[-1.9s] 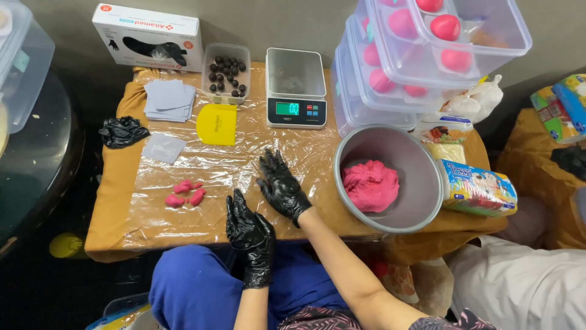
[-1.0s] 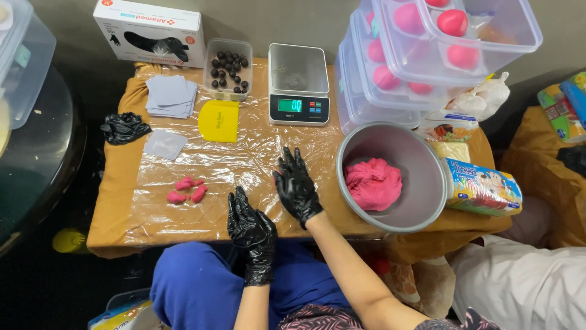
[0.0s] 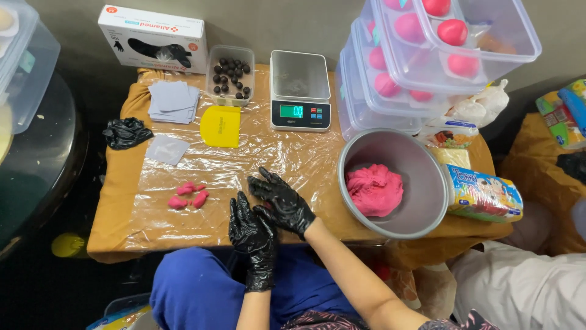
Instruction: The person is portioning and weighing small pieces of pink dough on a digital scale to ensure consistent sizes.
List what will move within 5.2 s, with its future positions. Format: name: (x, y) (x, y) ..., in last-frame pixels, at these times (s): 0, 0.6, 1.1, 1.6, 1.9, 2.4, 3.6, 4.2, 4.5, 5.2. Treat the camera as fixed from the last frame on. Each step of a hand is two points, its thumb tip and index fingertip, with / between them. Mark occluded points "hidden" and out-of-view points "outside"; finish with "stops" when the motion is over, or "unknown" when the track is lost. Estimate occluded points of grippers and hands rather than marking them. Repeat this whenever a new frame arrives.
right hand: (254, 207)/(249, 191) (271, 209)/(270, 187) (271, 204)/(272, 182) (270, 177)/(268, 163) (276, 184)/(278, 173) (269, 184)/(274, 168) (267, 182)/(273, 163) (255, 188)/(254, 171) (270, 205)/(263, 188) (278, 203)/(273, 187)

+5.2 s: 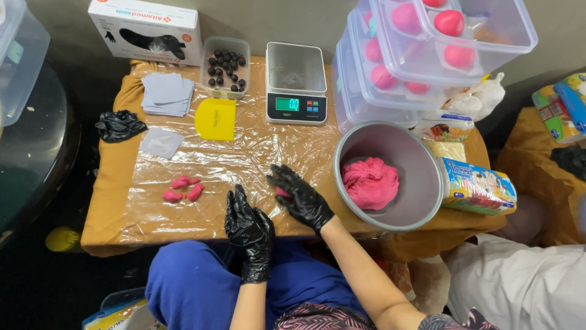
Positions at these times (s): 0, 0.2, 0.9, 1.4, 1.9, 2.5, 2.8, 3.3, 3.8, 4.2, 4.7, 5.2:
pink dough portion: (283, 192) (277, 179) (272, 180) (273, 191) (269, 189) (269, 185) (276, 181) (273, 183) (272, 190) (270, 188) (270, 186) (278, 184)
right hand: (273, 196)/(267, 180) (265, 181)/(265, 162) (258, 177)/(258, 156) (285, 169)/(280, 156) (253, 192)/(255, 169) (249, 185)/(256, 155) (283, 167)/(277, 153) (275, 188)/(269, 167) (266, 199)/(265, 179) (276, 165)/(274, 150) (265, 191)/(262, 178) (275, 186)/(274, 166)

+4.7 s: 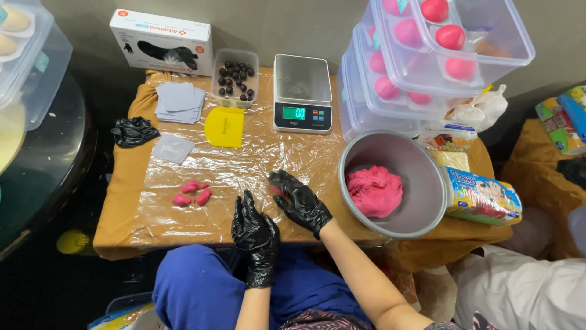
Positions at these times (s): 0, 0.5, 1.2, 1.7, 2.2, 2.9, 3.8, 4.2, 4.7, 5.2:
pink dough portion: (277, 191) (285, 190) hidden hidden hidden hidden (267, 182) (268, 187) (268, 192) (269, 192)
right hand: (272, 196)/(269, 183) (282, 192)/(281, 172) (263, 174)/(267, 155) (257, 182)/(261, 161) (251, 190)/(253, 170) (259, 187)/(252, 171) (262, 183)/(262, 165) (269, 179)/(273, 163) (256, 189)/(258, 168) (253, 196)/(248, 181)

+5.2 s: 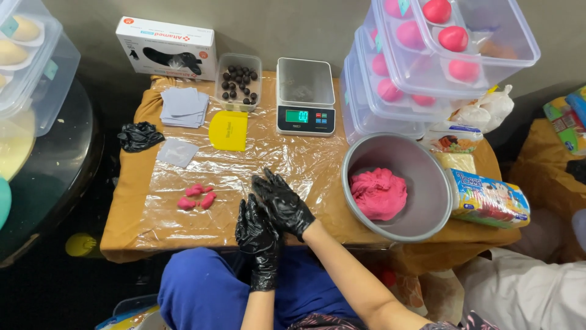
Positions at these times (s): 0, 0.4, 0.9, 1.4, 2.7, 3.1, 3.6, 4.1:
right hand: (257, 199)/(252, 184) (260, 193)/(263, 173) (278, 206)/(272, 186) (277, 209)/(270, 191) (275, 205)/(267, 187) (280, 216)/(280, 191) (275, 206)/(276, 184) (267, 201)/(269, 181)

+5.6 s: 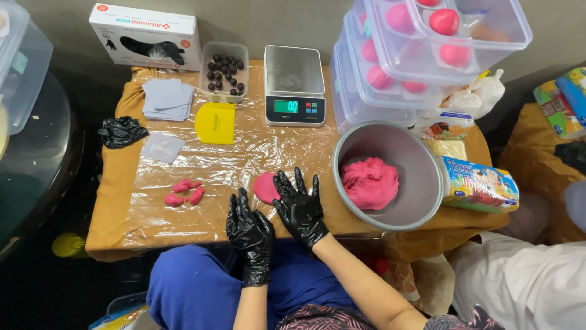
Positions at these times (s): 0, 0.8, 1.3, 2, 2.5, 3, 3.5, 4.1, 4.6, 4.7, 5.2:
right hand: (276, 200)/(274, 178) (266, 208)/(259, 189) (259, 196)/(254, 180) (257, 201)/(249, 186) (259, 214)/(252, 197) (278, 208)/(270, 189) (279, 199)/(276, 179) (265, 196)/(267, 173) (260, 209)/(254, 189) (259, 209)/(252, 189) (273, 214)/(265, 194)

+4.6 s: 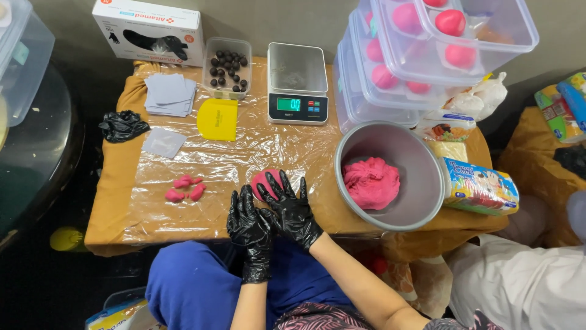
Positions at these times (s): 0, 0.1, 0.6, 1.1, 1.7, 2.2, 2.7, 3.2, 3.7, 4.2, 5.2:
left hand: (255, 210)/(252, 189) (255, 210)/(251, 189) (254, 210)/(248, 189) (251, 211)/(248, 189) (253, 210)/(249, 189) (254, 209)/(250, 188) (254, 209)/(249, 188) (254, 210)/(249, 188) (254, 210)/(250, 189) (253, 210)/(248, 188) (236, 185)/(227, 170)
right hand: (261, 206)/(255, 186) (260, 206)/(254, 186) (274, 212)/(267, 192) (282, 208)/(278, 185) (272, 217)/(270, 191) (268, 201)/(263, 181) (267, 200)/(260, 180) (277, 197)/(276, 175) (276, 214)/(270, 193) (283, 203)/(278, 182) (263, 190)/(260, 167)

